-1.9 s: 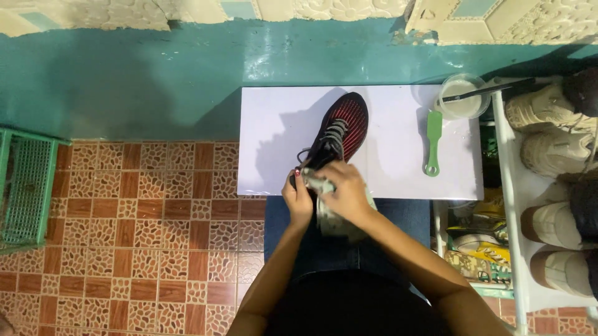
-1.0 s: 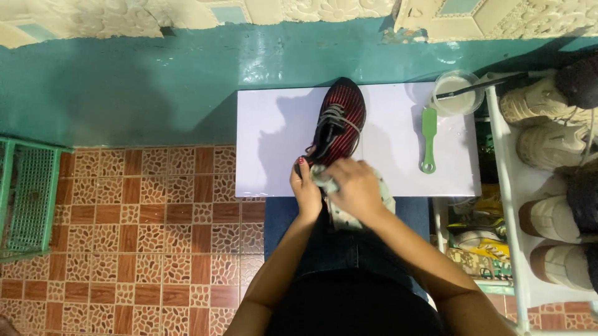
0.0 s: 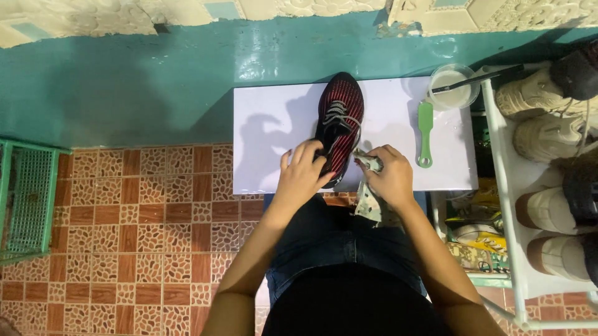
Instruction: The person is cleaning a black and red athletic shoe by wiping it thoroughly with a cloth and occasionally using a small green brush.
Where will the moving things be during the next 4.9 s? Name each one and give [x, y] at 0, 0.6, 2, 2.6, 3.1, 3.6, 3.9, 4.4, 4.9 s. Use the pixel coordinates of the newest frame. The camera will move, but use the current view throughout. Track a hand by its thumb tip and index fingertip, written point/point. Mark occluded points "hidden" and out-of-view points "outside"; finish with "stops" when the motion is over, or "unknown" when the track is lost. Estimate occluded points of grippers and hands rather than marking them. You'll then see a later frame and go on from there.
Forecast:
black and red athletic shoe: [336, 129] [347, 138] [324, 160] [353, 139] [345, 140] [336, 139] [329, 135] [304, 165] [305, 184]
pale patterned cloth: [370, 189] [388, 192] [361, 179] [375, 172] [357, 181] [352, 205] [371, 187] [338, 186] [311, 215]
left hand: [331, 173]/[322, 162] [339, 141]/[348, 152] [344, 158]/[352, 152] [332, 152]/[340, 152] [330, 155]/[334, 143] [315, 150]/[322, 141] [304, 151]/[311, 145] [275, 178]/[299, 164] [255, 196]/[281, 180]
right hand: [364, 167]/[369, 158] [378, 179]/[383, 170] [351, 161]/[356, 156] [349, 189]/[345, 176] [345, 212]/[332, 192] [343, 187]/[351, 178] [373, 164]/[382, 161] [324, 188]/[331, 181] [304, 229]/[299, 219]

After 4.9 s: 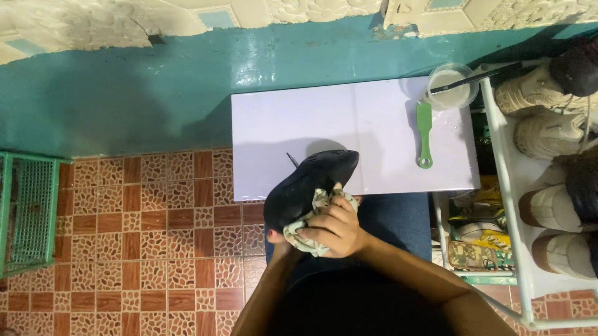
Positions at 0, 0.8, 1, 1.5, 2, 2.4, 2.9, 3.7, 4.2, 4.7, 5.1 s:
black and red athletic shoe: [306, 189] [306, 198] [309, 194] [311, 192] [318, 188] [330, 188] [325, 186] [326, 183] [330, 183] [329, 182] [320, 179]
pale patterned cloth: [313, 224] [337, 196] [356, 183] [359, 179] [358, 192] [363, 199] [358, 205] [359, 200] [343, 201] [345, 196] [342, 172]
left hand: [256, 203]/[282, 185] [241, 230]/[272, 211] [255, 222]/[286, 204] [258, 222]/[294, 203] [292, 225]/[298, 225] [323, 246]/[330, 217] [307, 240]/[317, 211] [314, 240]/[324, 211] [325, 244]/[327, 220] [317, 240]/[323, 212] [303, 225]/[310, 192]
right hand: [307, 239]/[301, 228] [336, 180]/[343, 174] [355, 156]/[364, 153] [356, 148]/[364, 145] [349, 177]/[356, 171] [353, 174]/[358, 168] [345, 180]/[352, 170] [343, 196]/[342, 182] [324, 187]/[330, 177] [325, 177]/[334, 158] [340, 176]/[356, 145]

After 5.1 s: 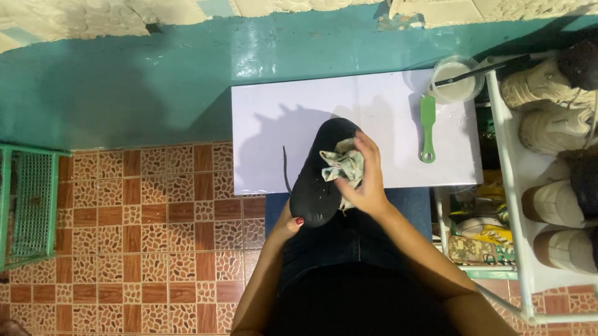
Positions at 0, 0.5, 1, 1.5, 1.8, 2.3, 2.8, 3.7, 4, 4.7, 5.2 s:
black and red athletic shoe: [321, 174] [326, 171] [321, 170] [319, 171] [322, 170] [328, 169] [321, 162] [348, 167] [345, 183] [321, 183] [313, 181]
pale patterned cloth: [344, 166] [396, 150] [333, 170] [324, 178] [332, 178] [331, 188] [333, 182] [370, 190] [368, 172] [346, 170] [358, 154]
left hand: [305, 220]/[311, 187] [304, 215]/[314, 182] [298, 208]/[306, 183] [301, 215]/[309, 188] [308, 218]/[316, 180] [312, 216]/[322, 183] [277, 188]/[299, 175] [332, 173]/[345, 184] [334, 175]/[344, 185] [304, 186]/[301, 184] [289, 188]/[288, 190]
right hand: [342, 170]/[358, 139] [401, 144]/[401, 132] [352, 206]/[341, 171] [329, 190]/[319, 158] [345, 174]/[326, 164] [336, 208]/[318, 183] [321, 205]/[317, 179] [328, 228]/[331, 217] [345, 169]/[351, 167] [319, 172]/[322, 168] [310, 142]/[320, 145]

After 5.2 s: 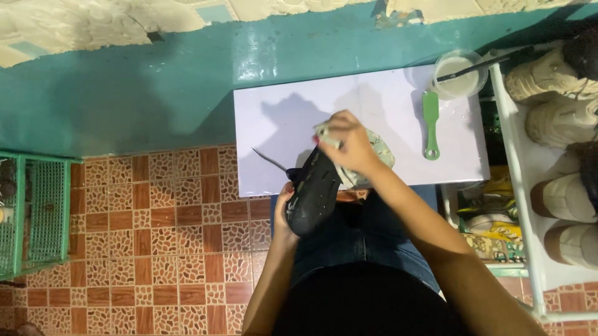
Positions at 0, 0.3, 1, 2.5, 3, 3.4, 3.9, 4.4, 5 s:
black and red athletic shoe: [318, 181] [319, 175] [319, 175] [322, 173] [322, 168] [319, 173] stops
pale patterned cloth: [363, 154] [354, 149] [357, 152] [348, 194] [352, 182] [365, 164] stops
left hand: [294, 189]/[293, 191] [295, 186]/[294, 188] [288, 185]/[298, 184] [291, 193]/[301, 194] [296, 200]/[306, 203] [296, 200]/[305, 203] [294, 199]/[303, 203] [293, 197]/[303, 202] [287, 195]/[296, 201]
right hand: [314, 143]/[324, 145] [327, 113]/[332, 125] [333, 116]/[339, 126] [303, 220]/[296, 207] [307, 204]/[306, 194] [342, 143]/[347, 145] [343, 135]/[349, 143] [326, 140]/[334, 142] [332, 142]/[342, 146]

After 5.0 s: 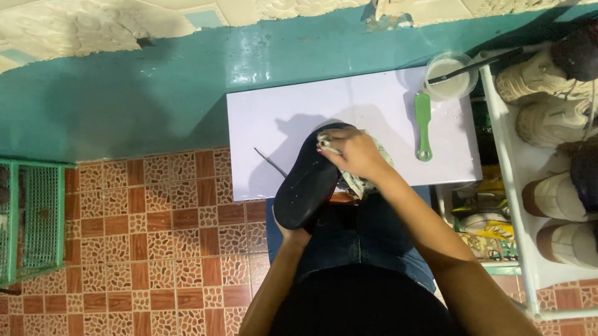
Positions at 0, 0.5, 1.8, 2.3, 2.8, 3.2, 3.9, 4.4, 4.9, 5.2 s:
black and red athletic shoe: [310, 178] [323, 175] [330, 178] [334, 178] [336, 178] [338, 178] [337, 179] [336, 177] [332, 177] [330, 174]
pale patterned cloth: [357, 167] [359, 173] [361, 173] [364, 166] [366, 164] [371, 162] [369, 164] [368, 185] stops
left hand: [282, 200]/[291, 205] [286, 195]/[296, 196] [306, 186]/[320, 188] [315, 189]/[330, 196] [316, 191]/[328, 195] [318, 193]/[330, 194] [317, 193]/[329, 196] [316, 189]/[323, 192] [318, 179]/[326, 183] [302, 185]/[309, 185]
right hand: [325, 146]/[335, 150] [308, 187]/[309, 182] [352, 156]/[352, 143] [355, 156]/[350, 145] [355, 155]/[352, 144] [360, 146]/[358, 132] [359, 155]/[360, 143] [356, 174]/[358, 163] [351, 175]/[354, 162] [351, 172]/[354, 160]

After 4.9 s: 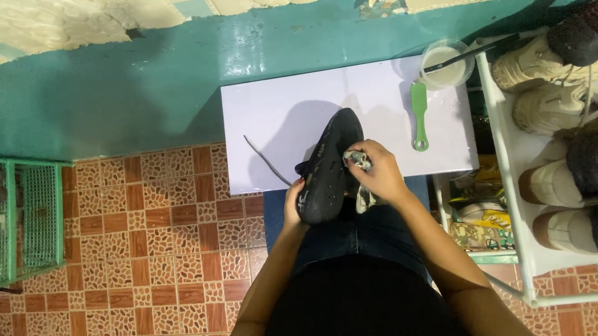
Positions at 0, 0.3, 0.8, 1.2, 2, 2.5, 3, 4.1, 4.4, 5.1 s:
pale patterned cloth: [363, 175] [363, 172] [369, 165] [405, 158] [398, 149] [369, 174] [338, 174] [372, 157] [383, 155] [382, 157]
left hand: [313, 169]/[322, 173] [299, 176]/[306, 177] [305, 177]/[309, 180] [313, 176]/[318, 183] [317, 175]/[322, 183] [304, 177]/[309, 180] [296, 169]/[305, 171] [290, 176]/[301, 182] [296, 180]/[303, 179] [297, 182]/[299, 179]
right hand: [347, 164]/[349, 152] [347, 161]/[349, 149] [351, 169]/[349, 157] [358, 164]/[353, 163] [361, 169]/[358, 170] [365, 141]/[387, 131] [310, 196]/[318, 178] [367, 133]/[366, 124] [375, 132]/[371, 126] [368, 136]/[372, 129]

